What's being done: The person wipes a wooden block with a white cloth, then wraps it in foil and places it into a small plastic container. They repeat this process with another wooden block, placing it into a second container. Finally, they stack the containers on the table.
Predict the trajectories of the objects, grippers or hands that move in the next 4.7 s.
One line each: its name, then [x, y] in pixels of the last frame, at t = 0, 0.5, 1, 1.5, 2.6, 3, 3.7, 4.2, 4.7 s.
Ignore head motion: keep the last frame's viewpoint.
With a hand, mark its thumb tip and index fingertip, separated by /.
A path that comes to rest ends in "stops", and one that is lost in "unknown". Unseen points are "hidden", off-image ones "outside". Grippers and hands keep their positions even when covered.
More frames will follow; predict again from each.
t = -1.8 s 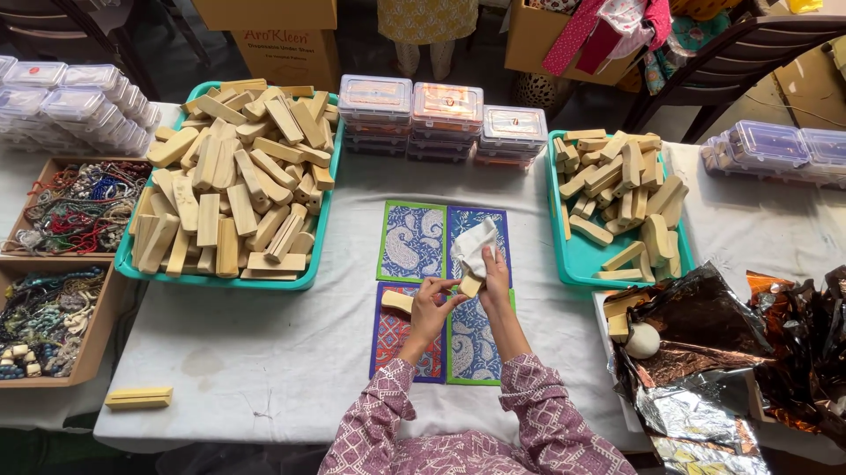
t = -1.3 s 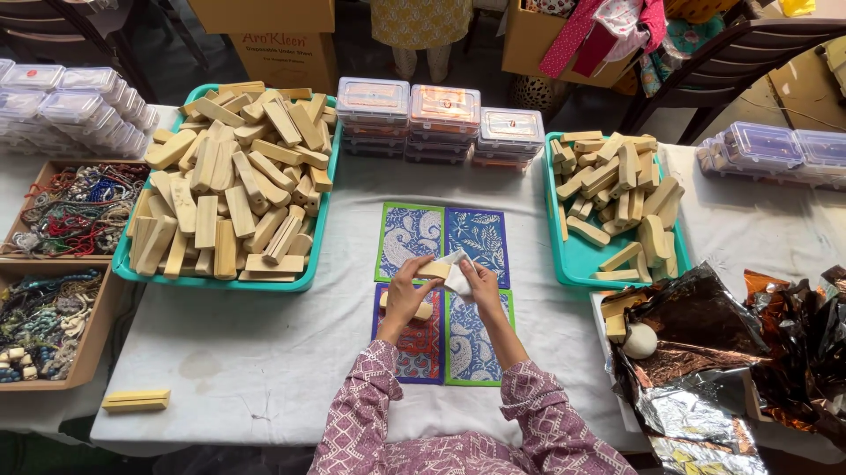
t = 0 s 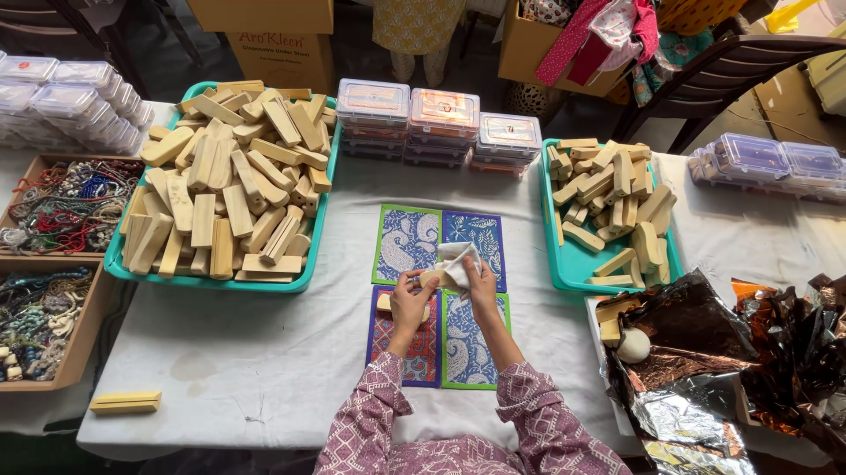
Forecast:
white cloth: [459, 265] [440, 275] [458, 271] [436, 282] [439, 285] [460, 284] [440, 279] [466, 279] [452, 271]
pale wooden block: [435, 278] [447, 261] [440, 280] [445, 267] [444, 268] [441, 288] [453, 267] [444, 284] [462, 276]
left hand: [436, 280]/[426, 271] [450, 298]/[417, 261] [442, 289]/[432, 277] [457, 304]/[407, 264] [454, 305]/[407, 274] [432, 286]/[421, 266] [460, 303]/[419, 271] [437, 285]/[425, 274] [453, 303]/[430, 276]
right hand: [472, 257]/[463, 257] [454, 271]/[453, 261] [472, 263]/[464, 259] [454, 275]/[451, 271] [456, 278]/[449, 271] [467, 276]/[455, 281] [464, 274]/[455, 270] [481, 275]/[467, 273] [469, 273]/[465, 267]

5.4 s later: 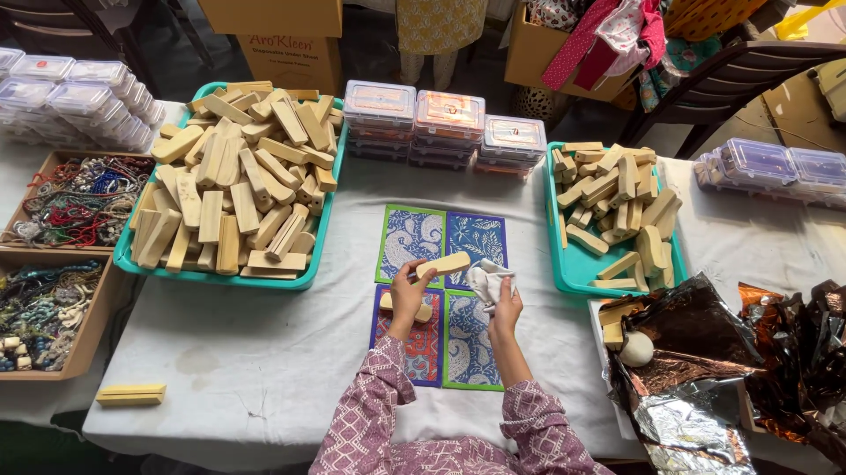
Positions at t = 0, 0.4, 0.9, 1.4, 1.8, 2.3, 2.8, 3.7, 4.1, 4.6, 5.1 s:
white cloth: [488, 281] [490, 296] [469, 275] [450, 285] [482, 264] [447, 285] [485, 269] [461, 284] [463, 273] [464, 287] [478, 269]
pale wooden block: [443, 265] [427, 260] stops
pale wooden block: [406, 307] [409, 307] [461, 301] [434, 273] [477, 293] [451, 267] [476, 297] [436, 292] [461, 302] [452, 299] [470, 295]
left hand: [436, 275]/[427, 264] [407, 318]/[404, 297] [458, 319]/[456, 299] [446, 298]/[412, 256] [468, 312]/[465, 290] [458, 308]/[424, 258] [456, 305]/[457, 284] [441, 295]/[434, 294] [465, 317]/[454, 296] [445, 290]/[437, 263] [455, 309]/[451, 299]
right hand: [507, 278]/[498, 275] [517, 295]/[500, 287] [484, 275]/[480, 267] [459, 283]/[451, 280] [494, 266]/[488, 262] [457, 284]/[452, 279] [500, 271]/[493, 270] [471, 279]/[466, 273] [476, 278]/[476, 272] [469, 286]/[460, 289] [488, 271]/[486, 268]

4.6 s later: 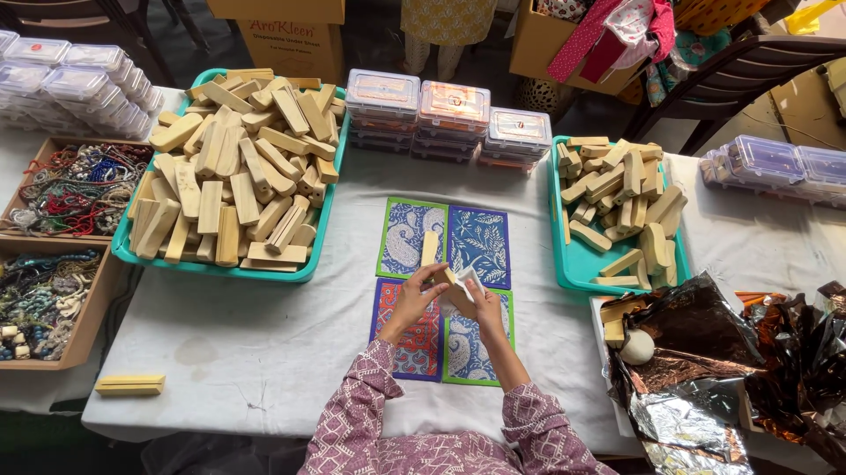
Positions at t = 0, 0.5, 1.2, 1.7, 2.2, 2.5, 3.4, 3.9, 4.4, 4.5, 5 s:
white cloth: [467, 281] [481, 263] [513, 267] [585, 260] stops
pale wooden block: [430, 251] [430, 251] [430, 251] [430, 251] [430, 251] [429, 253] [428, 250] [449, 264] [449, 282] [451, 285] [440, 278]
pale wooden block: [456, 294] [474, 290] [449, 298] [438, 289] [454, 289] [450, 293] [485, 279] [468, 268] [473, 276] [471, 277] [458, 295]
left hand: [448, 284]/[440, 257] [457, 303]/[453, 293] [449, 305]/[439, 291] [430, 294]/[432, 297] [434, 294]/[430, 281] [433, 285]/[429, 256] [423, 266]/[423, 255] [431, 273]/[441, 269] [431, 273]/[442, 272] [436, 273]/[447, 277] [438, 274]/[432, 259]
right hand: [471, 280]/[462, 283] [491, 265]/[489, 262] [528, 267]/[532, 261] [494, 277]/[502, 264] [446, 298]/[466, 276] [445, 301]/[461, 281] [479, 275]/[487, 263] [474, 267]/[474, 253] [469, 274]/[483, 255] [466, 276]/[479, 257] [460, 287]/[459, 275]

